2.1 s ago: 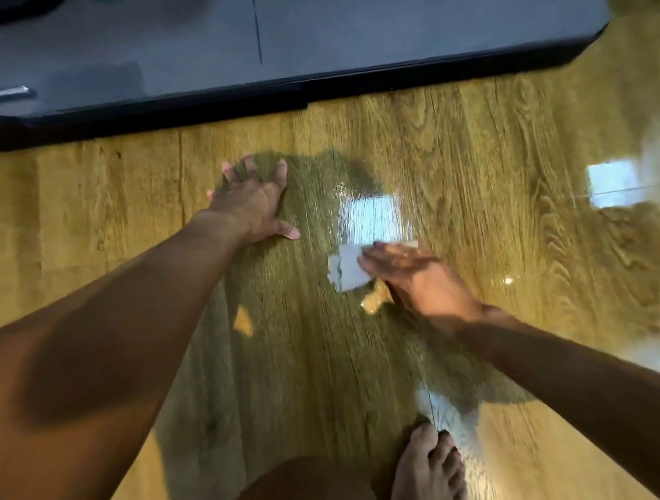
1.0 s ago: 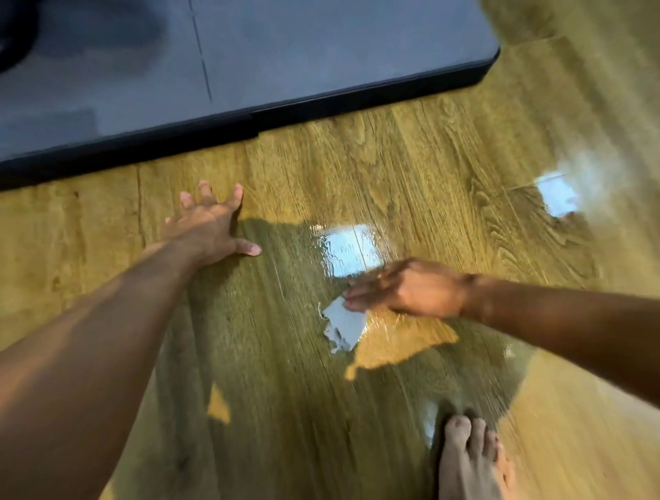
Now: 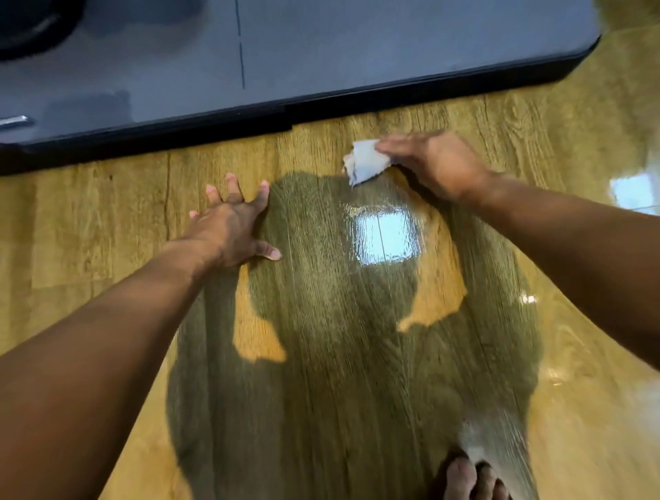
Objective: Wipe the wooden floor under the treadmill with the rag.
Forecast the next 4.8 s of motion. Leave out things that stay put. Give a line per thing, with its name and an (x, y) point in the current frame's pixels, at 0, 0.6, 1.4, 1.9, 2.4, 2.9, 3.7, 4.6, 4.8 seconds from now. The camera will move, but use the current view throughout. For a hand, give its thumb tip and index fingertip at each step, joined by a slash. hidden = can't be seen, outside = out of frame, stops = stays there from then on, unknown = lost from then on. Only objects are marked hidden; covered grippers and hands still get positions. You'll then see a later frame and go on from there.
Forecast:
white rag: (368, 161) (357, 205) (387, 317) (391, 166) (409, 156) (408, 224) (421, 382) (463, 111) (405, 194)
left hand: (277, 253)/(264, 176) (278, 257)/(265, 177) (334, 252)/(313, 167) (334, 256)/(315, 166) (335, 255)/(315, 168) (334, 255)/(315, 169) (363, 261)/(348, 173) stops
right hand: (389, 162)/(377, 150) (400, 242)/(373, 224) (417, 296)/(390, 282) (407, 185)/(404, 170) (432, 163)/(427, 155) (453, 222)/(416, 198) (449, 394)/(420, 362) (488, 134)/(477, 122) (454, 202)/(427, 183)

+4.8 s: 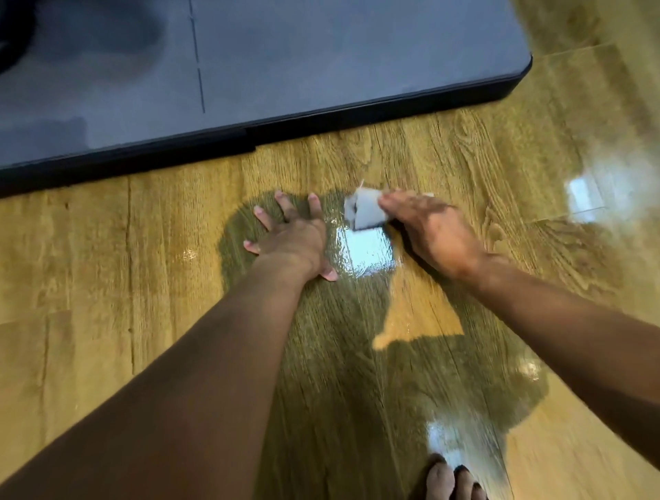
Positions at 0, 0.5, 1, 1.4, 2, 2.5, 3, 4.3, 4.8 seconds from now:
white rag: (368, 208) (387, 299) (394, 340) (414, 294) (413, 344) (409, 171) (423, 137) (462, 357) (424, 239)
left hand: (333, 278)/(311, 191) (332, 278)/(313, 192) (333, 277)/(314, 196) (330, 295)/(317, 196) (327, 300)/(318, 198) (328, 297)/(314, 195) (330, 297)/(324, 194) (324, 294)/(322, 195) (371, 276)/(361, 186)
right hand: (414, 214)/(388, 197) (442, 302)/(398, 284) (448, 349)/(408, 326) (468, 337)/(437, 299) (464, 361)/(429, 338) (437, 191)/(423, 175) (447, 175)/(433, 153) (505, 342)/(468, 333) (460, 229)/(440, 214)

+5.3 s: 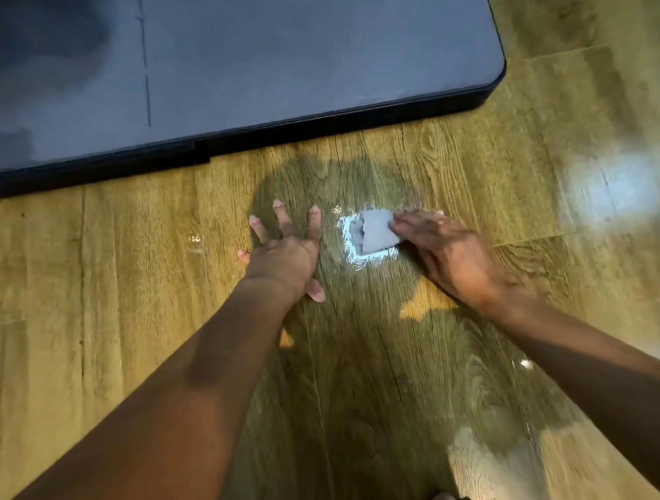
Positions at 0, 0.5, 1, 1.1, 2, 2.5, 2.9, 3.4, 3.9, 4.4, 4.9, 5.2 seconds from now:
white rag: (377, 231) (399, 277) (431, 333) (447, 387) (451, 135) (448, 226) (445, 299) (475, 350) (465, 209) (469, 174) (473, 167) (488, 322)
left hand: (321, 295)/(313, 202) (321, 297)/(315, 204) (319, 299)/(318, 205) (319, 299)/(317, 205) (342, 309)/(338, 203) (343, 306)/(338, 201) (343, 308)/(339, 202) (341, 310)/(340, 202) (341, 308)/(340, 201) (342, 303)/(338, 198) (341, 306)/(337, 204) (342, 304)/(335, 210)
right hand: (413, 243)/(392, 224) (438, 308)/(421, 284) (484, 358)/(454, 331) (498, 414)/(467, 385) (483, 142)/(475, 127) unknown

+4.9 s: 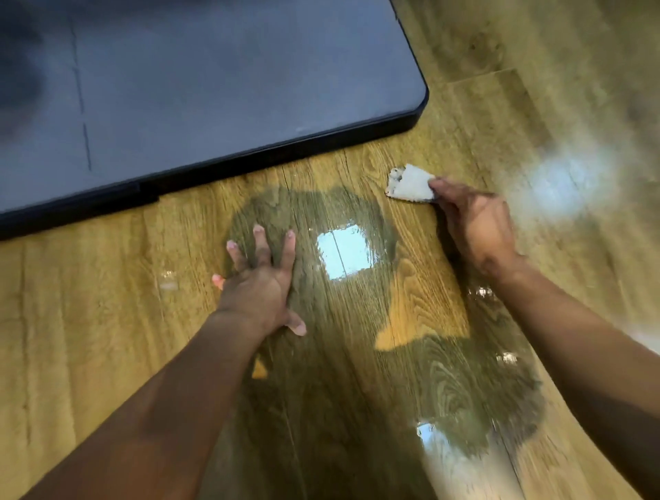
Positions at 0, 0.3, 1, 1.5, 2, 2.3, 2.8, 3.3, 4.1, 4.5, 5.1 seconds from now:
white rag: (412, 183) (446, 327) (434, 353) (447, 293) (434, 347) (467, 259) (440, 193) (411, 141) (382, 362) (374, 356) (331, 377)
left hand: (304, 330)/(290, 230) (305, 328)/(289, 236) (290, 378)/(281, 290) (303, 388)/(277, 293) (297, 387)/(307, 283) (298, 390)/(302, 283) (296, 389)/(295, 279) (295, 388)/(292, 279) (294, 387)/(288, 290) (268, 386)/(268, 294) (265, 389)/(232, 287)
right hand: (444, 209)/(432, 194) (481, 361)/(469, 330) (459, 358)/(449, 350) (458, 318)/(448, 283) (445, 373)/(427, 344) (475, 281)/(470, 256) (448, 213)/(442, 193) (434, 151)/(422, 133) (415, 384)/(386, 366) (409, 391)/(380, 364) (376, 399)/(334, 385)

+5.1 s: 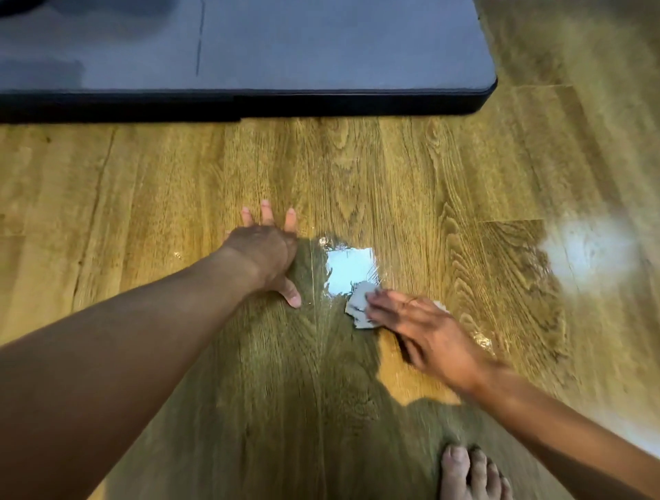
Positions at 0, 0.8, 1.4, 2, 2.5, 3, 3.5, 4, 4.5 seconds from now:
white rag: (364, 305) (391, 129) (326, 215) (308, 332) (274, 383) (273, 252) (281, 169) (275, 128) (248, 172)
left hand: (299, 303)/(288, 206) (302, 303)/(285, 205) (300, 303)/(291, 207) (239, 307)/(252, 219) (224, 320)/(240, 224) (225, 321)/(242, 225) (224, 322)/(231, 219) (226, 318)/(231, 219) (224, 317)/(208, 224)
right hand: (402, 337)/(368, 309) (401, 146)/(393, 132) (340, 238)/(323, 223) (352, 337)/(306, 327) (311, 388)/(275, 368) (304, 265)/(279, 251) (307, 169)/(291, 153) (296, 143)/(275, 122) (276, 200)/(244, 173)

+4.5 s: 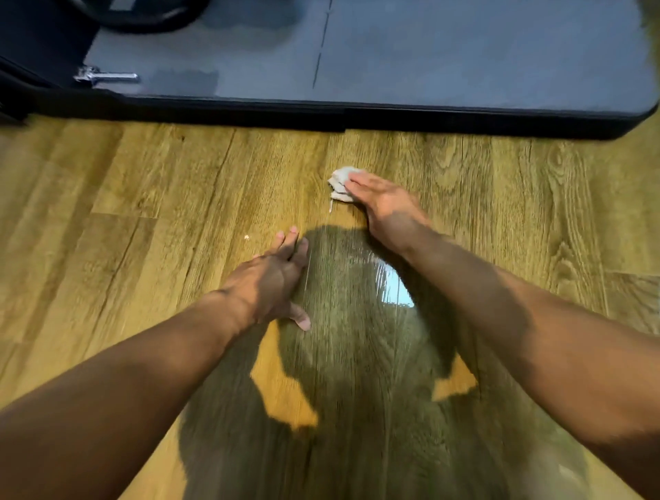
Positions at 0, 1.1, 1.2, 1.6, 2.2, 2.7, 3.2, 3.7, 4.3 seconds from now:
white rag: (346, 185) (306, 227) (288, 257) (333, 147) (274, 204) (256, 290) (221, 359) (205, 385) (236, 200)
left hand: (305, 323)/(303, 231) (252, 313)/(250, 222) (254, 312)/(251, 222) (252, 311)/(251, 222) (254, 311)/(247, 219) (255, 303)/(243, 225) (209, 301)/(194, 227) (205, 305)/(187, 223) (195, 313)/(189, 223)
right hand: (368, 215)/(343, 186) (329, 250)/(305, 225) (318, 277)/(287, 260) (343, 180)/(325, 155) (300, 228)/(277, 211) (286, 320)/(258, 296) (260, 389)/(221, 373) (253, 390)/(203, 390) (259, 212)/(239, 194)

